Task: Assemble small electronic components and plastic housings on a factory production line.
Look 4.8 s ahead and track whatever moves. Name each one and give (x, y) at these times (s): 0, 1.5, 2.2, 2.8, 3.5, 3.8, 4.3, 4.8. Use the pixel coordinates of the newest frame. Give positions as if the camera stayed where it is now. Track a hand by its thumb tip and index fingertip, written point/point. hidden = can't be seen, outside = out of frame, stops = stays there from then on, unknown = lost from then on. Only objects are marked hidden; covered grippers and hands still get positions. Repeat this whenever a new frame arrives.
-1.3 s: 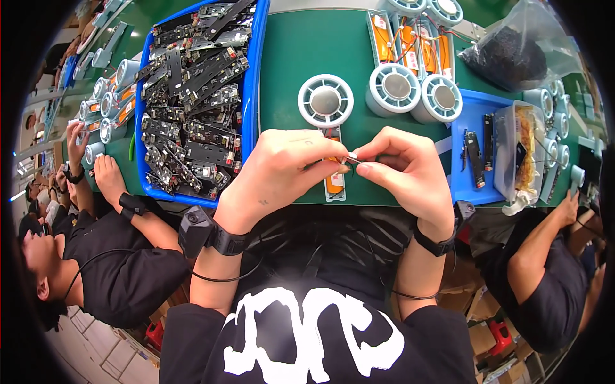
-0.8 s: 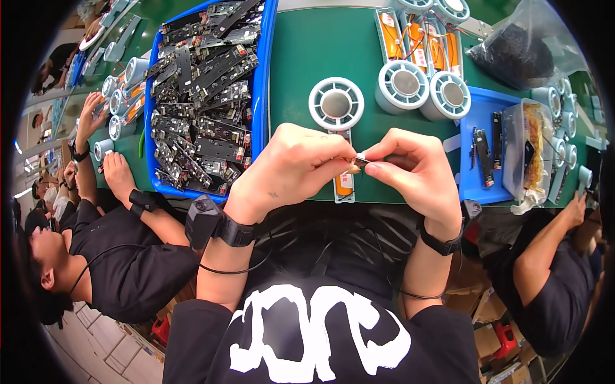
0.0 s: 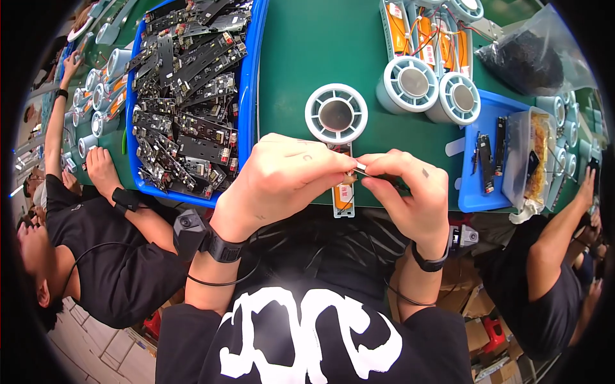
light blue handheld fan housing: (339, 142) (339, 142) (338, 145) (337, 149) (333, 159) (327, 162) (303, 163) outside
black circuit board: (371, 174) (366, 180) (369, 204) (336, 231) (337, 234) (316, 227) (306, 200) outside
left hand: (340, 173)/(348, 160) (340, 168)/(338, 140) (330, 153)/(334, 143) (328, 158)/(334, 136) (326, 185)/(331, 143) (322, 184)/(331, 145) (316, 183)/(332, 154) (352, 159)/(357, 140)
right hand: (364, 176)/(370, 165) (364, 166)/(370, 155) (375, 166)/(371, 142) (360, 179)/(361, 152) (353, 171)/(358, 147) (346, 161)/(351, 142) (342, 163)/(355, 146) outside

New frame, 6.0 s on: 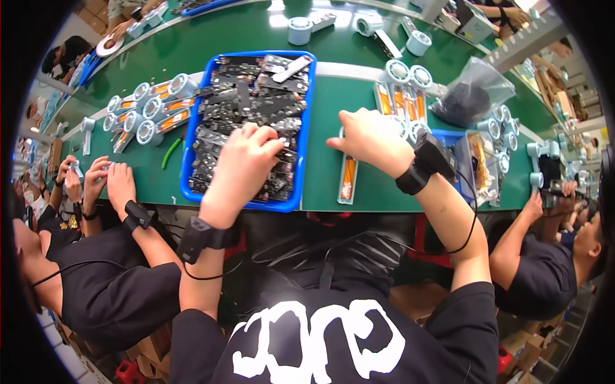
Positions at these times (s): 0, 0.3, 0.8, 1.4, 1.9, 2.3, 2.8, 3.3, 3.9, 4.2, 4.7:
black circuit board: hidden (266, 152) (326, 193) (331, 184) (328, 182) (329, 182) (332, 181) (333, 181) (336, 178) (338, 177) (344, 176)
left hand: (274, 158)/(277, 148) (278, 164)/(275, 146) (331, 192)/(329, 167) (330, 186)/(330, 166) (329, 185)/(326, 166) (330, 187)/(326, 166) (335, 187)/(331, 166) (335, 187)/(335, 166) (336, 185)/(339, 167) (335, 187)/(339, 169) (336, 188)/(343, 168)
right hand: (339, 135)/(351, 126) (374, 163)/(375, 153) (346, 181)/(344, 173) (343, 174)/(344, 165) (341, 178)/(345, 170) (341, 176)/(344, 168) (341, 176)/(345, 168) (344, 175)/(346, 168) (351, 176)/(351, 167) stops

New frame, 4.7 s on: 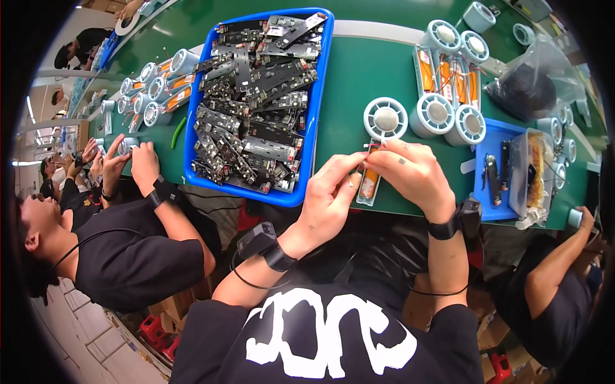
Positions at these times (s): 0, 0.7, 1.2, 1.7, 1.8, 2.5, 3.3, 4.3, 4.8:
black circuit board: (362, 165) (391, 194) (381, 198) (399, 177) (399, 177) (403, 185) (408, 179) stops
left hand: (351, 179)/(363, 155) (357, 164)/(358, 141) (366, 150)/(376, 137) (370, 155)/(371, 147) (368, 161)/(370, 153) (361, 158)/(361, 151) (383, 173)/(384, 166) stops
right hand: (370, 168)/(370, 158) (391, 197)/(395, 178) (372, 200)/(380, 180) (397, 182)/(395, 161) (399, 180)/(394, 159) (415, 174)/(400, 157) (406, 181)/(406, 159) (398, 186)/(404, 170) (400, 186)/(406, 169)

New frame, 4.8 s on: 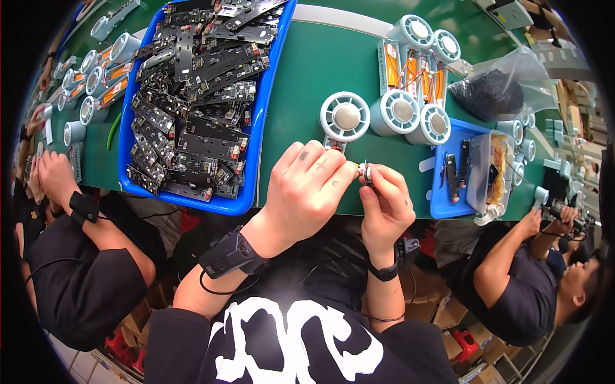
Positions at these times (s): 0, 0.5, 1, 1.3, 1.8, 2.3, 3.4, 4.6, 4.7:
black circuit board: (368, 176) (370, 180) (372, 184) (373, 188) (371, 188) (362, 177) (358, 174) (371, 146) (369, 149)
left hand: (343, 175)/(345, 166) (343, 176)/(348, 164) (342, 183)/(349, 168) (336, 190)/(353, 169) (341, 183)/(352, 168) (340, 179)/(345, 165) (326, 166)/(331, 146) (339, 163)/(326, 141) (338, 162)/(328, 143)

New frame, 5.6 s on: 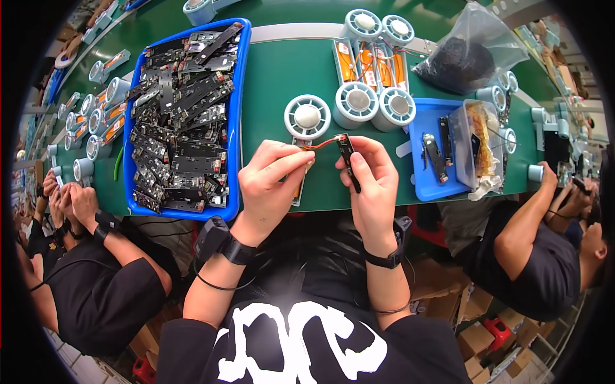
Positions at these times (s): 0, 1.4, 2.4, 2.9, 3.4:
black circuit board: (349, 162) (355, 160) (343, 174) (338, 173) (338, 163)
left hand: (310, 163)/(311, 152) (321, 167)/(321, 158) (322, 171)/(325, 161) (322, 170)/(322, 161) (320, 163)/(325, 151)
right hand: (351, 154)/(349, 139) (345, 177)/(360, 151) (337, 191)/(344, 166) (338, 187)/(340, 160) (340, 176)/(335, 151)

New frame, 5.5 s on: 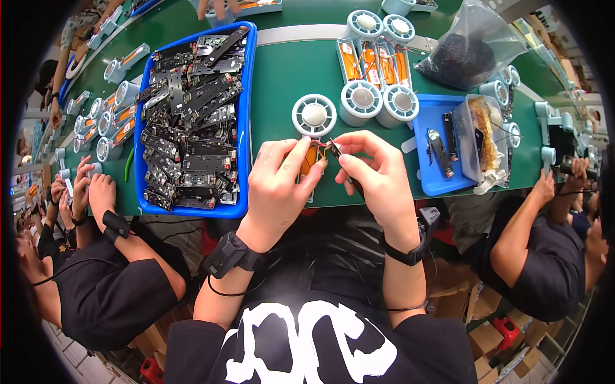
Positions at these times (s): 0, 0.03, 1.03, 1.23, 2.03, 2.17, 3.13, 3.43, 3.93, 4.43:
light blue handheld fan housing: (311, 141) (311, 142) (312, 139) (321, 139) (320, 132) (331, 134) outside outside outside outside
black circuit board: (345, 165) (345, 166) (333, 165) (339, 162) (331, 149) (343, 148) (292, 1) outside outside outside
light blue handheld fan housing: (125, 63) (125, 63) (125, 63) (125, 63) (125, 63) (125, 63) (125, 63) (125, 63) outside (429, 45)
light blue handheld fan housing: (76, 103) (76, 103) (76, 103) (76, 103) (76, 103) (76, 103) (76, 103) (99, 79) (106, 46) (313, 44)
left hand: (314, 163)/(307, 143) (314, 163)/(307, 143) (307, 159)/(310, 141) (315, 166)/(317, 143) (299, 179)/(310, 150) (303, 180)/(312, 154) (126, 30)/(127, 29) (102, 68)/(103, 66) (145, 23)/(144, 26) (319, 80)/(311, 67)
right hand: (340, 158)/(332, 144) (340, 157)/(332, 144) (329, 171)/(336, 150) (332, 166)/(336, 146) (318, 155)/(331, 139) (318, 157)/(335, 140) (281, 3)/outside (257, 6)/outside (223, 11)/(239, 3) (393, 104)/(408, 97)

